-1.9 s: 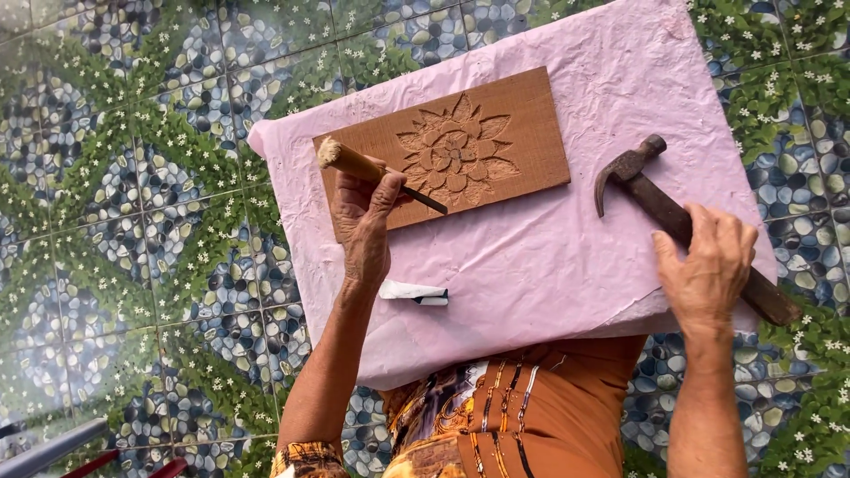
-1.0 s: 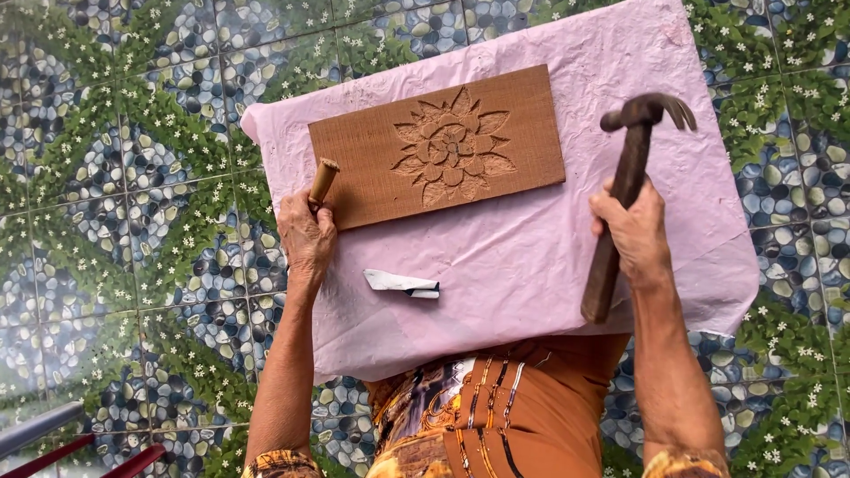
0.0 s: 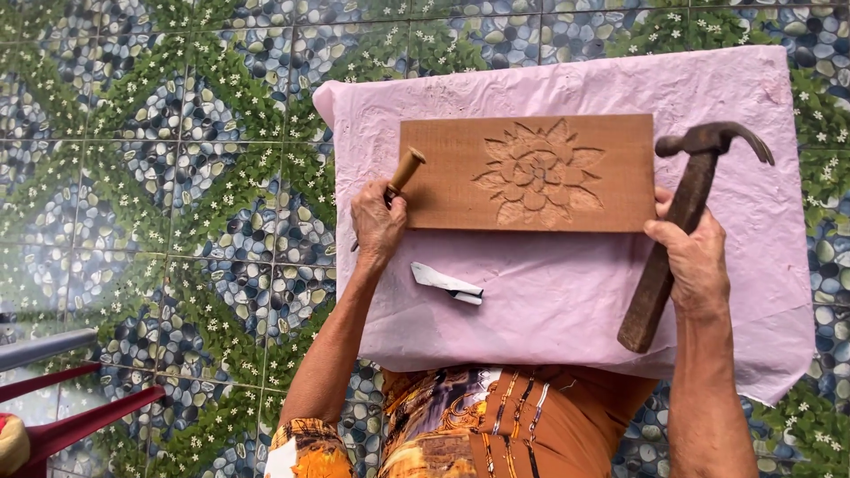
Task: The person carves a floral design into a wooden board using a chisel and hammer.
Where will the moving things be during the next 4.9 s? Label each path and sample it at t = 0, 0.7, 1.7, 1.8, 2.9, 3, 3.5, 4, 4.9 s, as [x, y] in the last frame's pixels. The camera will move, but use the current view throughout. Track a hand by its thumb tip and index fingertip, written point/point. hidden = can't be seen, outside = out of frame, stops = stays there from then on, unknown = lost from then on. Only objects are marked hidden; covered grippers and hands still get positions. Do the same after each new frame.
wood-handled chisel: [392, 191] [404, 216] [601, 261] [621, 269] [618, 249] [618, 245] [615, 230] stops
claw hammer: [679, 228] [692, 264] [645, 313] [641, 315] [639, 319] [640, 320] [640, 318] [733, 331] [701, 329]
wooden board with carved flower: [527, 174] [540, 200] stops
left hand: [392, 195]/[394, 194] [407, 222]/[411, 210] [622, 278]/[636, 261] [645, 300]/[662, 275] [664, 288]/[649, 257] [664, 281]/[648, 252] [664, 255]/[652, 228] [662, 263]/[648, 235] [658, 256]/[647, 234]
right hand: [648, 224]/[657, 204] [663, 260]/[673, 247] [669, 281]/[630, 294] [670, 293]/[640, 295] [637, 289]/[631, 292] [638, 287]/[630, 289] [636, 290]/[621, 277] [699, 324]/[715, 309] [668, 322]/[676, 311]

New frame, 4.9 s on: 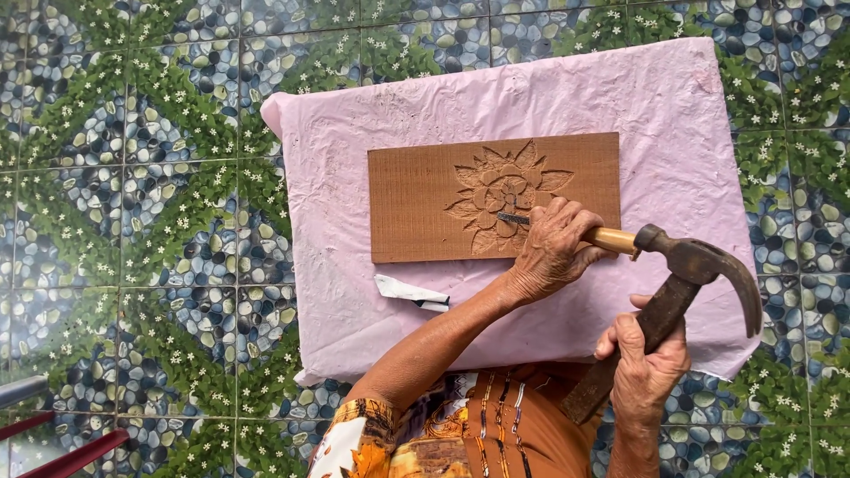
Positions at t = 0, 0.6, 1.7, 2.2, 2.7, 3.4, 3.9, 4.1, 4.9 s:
wood-handled chisel: [568, 231] [569, 233] [565, 230] [561, 230] [558, 230] [579, 244] [563, 225] [561, 224] [556, 214]
claw hammer: [655, 319] [663, 321] [677, 320] [656, 319] [671, 321] [673, 334] [664, 328] [666, 322] [667, 294]
left hand: [611, 250]/[599, 228] [599, 250]/[589, 232] [593, 247]/[583, 229] [591, 247]/[578, 229] [586, 246]/[576, 230] [628, 270]/[608, 246] [609, 248]/[597, 219] [606, 247]/[596, 220] [597, 231]/[586, 207]
right hand: [625, 314]/[632, 302] [632, 317]/[641, 305] [647, 311]/[659, 307] [627, 311]/[637, 304] [640, 310]/[651, 307] [642, 323]/[652, 320] [632, 320]/[643, 315] [632, 315]/[646, 310] [631, 291]/[641, 288]

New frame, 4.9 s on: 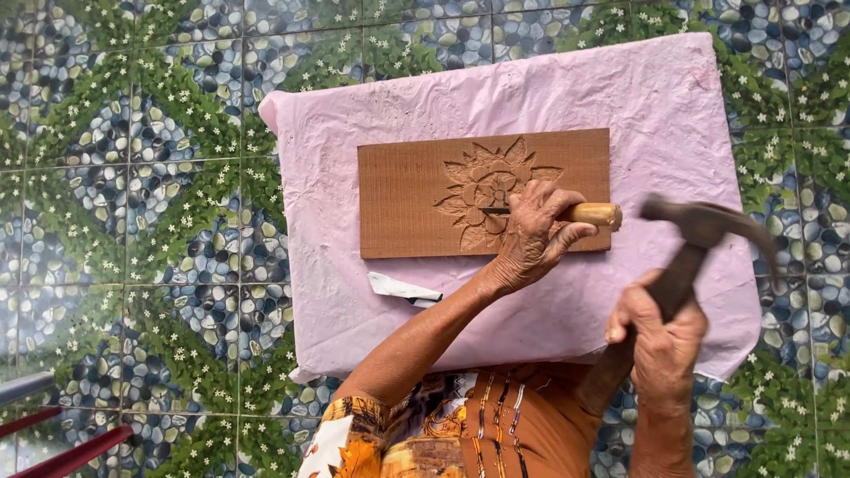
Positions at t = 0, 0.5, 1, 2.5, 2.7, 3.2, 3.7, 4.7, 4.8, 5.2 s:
wood-handled chisel: [552, 212] [486, 162] [483, 152] [482, 159] [483, 161] [491, 162] [495, 165] [497, 172] [491, 169] [483, 170]
claw hammer: [664, 292] [645, 232] [609, 210] [613, 121] [617, 128] [623, 133] [633, 138] [635, 161] [628, 167] [650, 182]
left hand: [593, 229]/[583, 205] [496, 161]/[490, 152] [489, 134]/[489, 131] [494, 152]/[490, 138] [494, 151]/[491, 134] [502, 154]/[501, 133] [507, 158]/[507, 139] [509, 170]/[509, 153] [503, 168]/[502, 150] [494, 170]/[490, 154]
right hand: [628, 289]/[638, 286] [599, 244]/[607, 235] [571, 203]/[574, 196] [552, 106]/[571, 92] [549, 130]/[561, 121] [561, 142]/[561, 121] [569, 138]/[573, 116] [579, 167]/[594, 157] [566, 170]/[571, 153] [597, 182]/[604, 176]

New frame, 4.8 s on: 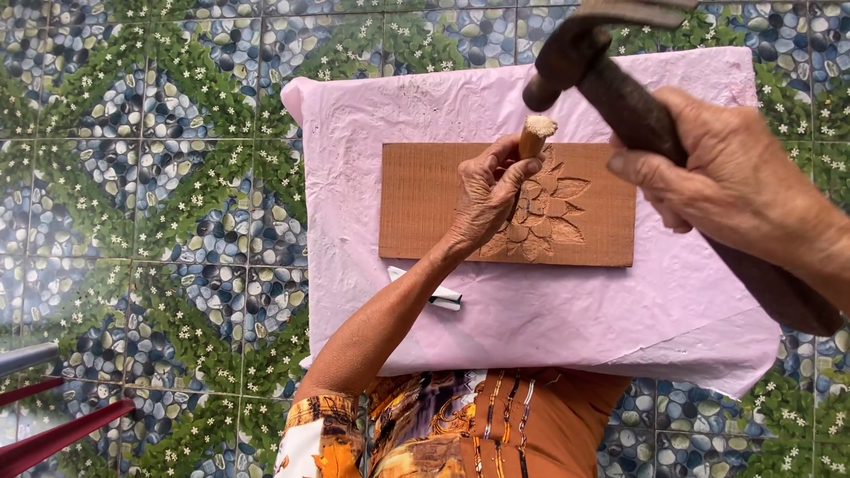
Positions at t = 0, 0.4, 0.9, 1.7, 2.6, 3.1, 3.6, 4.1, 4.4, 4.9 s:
wood-handled chisel: [526, 162] [519, 162] [516, 168] [505, 177] [579, 218] [585, 224] [578, 219] [558, 190] [544, 161] [538, 127]
claw hammer: [680, 169] [699, 186] [698, 225] [678, 245] [739, 273] [744, 283] [734, 305] [724, 271] [747, 284] [739, 246]
left hand: [539, 162]/[539, 144] [531, 163]/[528, 146] [528, 181]/[526, 145] [522, 187]/[525, 166] [596, 233]/[603, 213] [604, 238]/[611, 221] [596, 233]/[600, 216] [573, 194]/[573, 192] [572, 168]/[567, 158] [548, 135]/[557, 114]
right hand: [614, 167]/[620, 150] [643, 182]/[649, 177] [643, 227]/[643, 211] [631, 248]/[629, 230] [689, 277]/[696, 258] [699, 294]/[701, 274] [691, 302]/[695, 286] [677, 276]/[684, 266] [701, 282]/[705, 271] [687, 259]/[691, 235]

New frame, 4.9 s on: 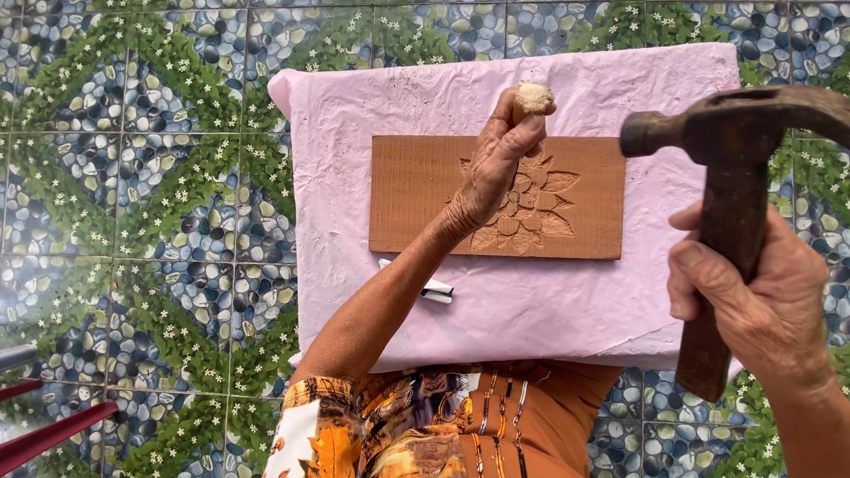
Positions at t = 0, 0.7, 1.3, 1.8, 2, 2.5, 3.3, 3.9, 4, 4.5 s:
wood-handled chisel: [529, 117] [597, 160] [595, 157] [603, 173] [599, 171] [601, 178] [606, 206] [608, 205] [602, 201] [509, 164]
claw hammer: [728, 232] [742, 253] [746, 259] [775, 226] [727, 246] [751, 235] [767, 269] [769, 301] [732, 308] [726, 329]
left hand: [539, 124]/[548, 103] [624, 171]/[620, 160] [623, 166]/[608, 163] [623, 190]/[617, 178] [621, 189]/[626, 168] [614, 198]/[608, 182] [638, 226]/[634, 212] [646, 222]/[639, 209] [644, 218]/[639, 205] [555, 175]/[558, 158]
right hand: [678, 246]/[681, 223] [697, 251]/[701, 233] [700, 256]/[703, 239] [717, 226]/[732, 212] [680, 246]/[684, 225] [699, 236]/[713, 225] [725, 258]/[730, 252] [727, 287]/[737, 282] [695, 293]/[702, 286] [700, 308]/[702, 300]

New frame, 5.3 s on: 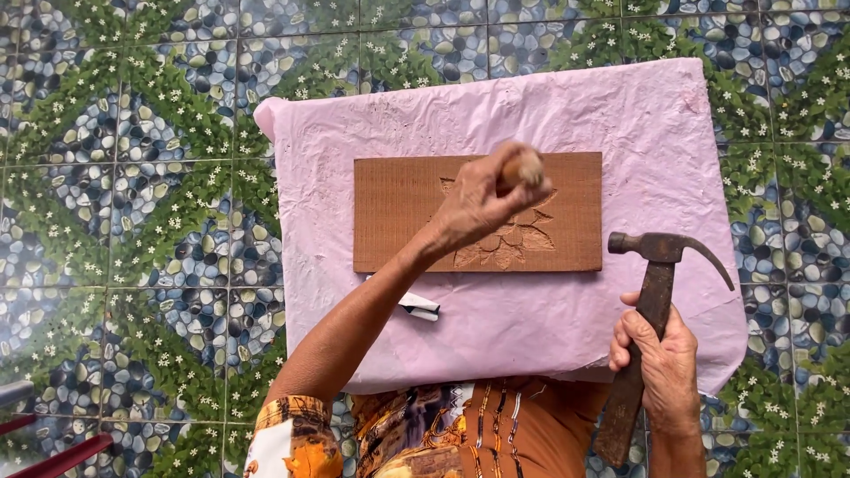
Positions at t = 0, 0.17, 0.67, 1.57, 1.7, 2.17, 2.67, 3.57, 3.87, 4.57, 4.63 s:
wood-handled chisel: [518, 174] [503, 150] [544, 155] [572, 153] [571, 156] [570, 167] [576, 170] [586, 197] [584, 196] [574, 181] [565, 174]
claw hammer: [643, 336] [639, 327] [643, 330] [688, 304] [702, 300] [703, 303] [704, 297] [678, 278] [686, 278] [745, 280] [760, 282]
left hand: [539, 184]/[537, 162] [529, 137]/[538, 130] [578, 149]/[568, 144] [585, 162]/[588, 135] [589, 171]/[587, 140] [598, 182]/[581, 156] [604, 187]/[589, 157] [620, 213]/[602, 194] [617, 210]/[604, 189] [600, 194]/[584, 192] [594, 187]/[584, 169]
right hand: [626, 313]/[627, 300] [621, 304]/[623, 290] [624, 308]/[626, 293] [659, 292]/[665, 275] [670, 293]/[679, 271] [669, 292]/[679, 273] [669, 290]/[676, 273] [640, 273]/[649, 249] [651, 275]/[664, 251] [697, 274]/[714, 261] [707, 278]/[722, 269]

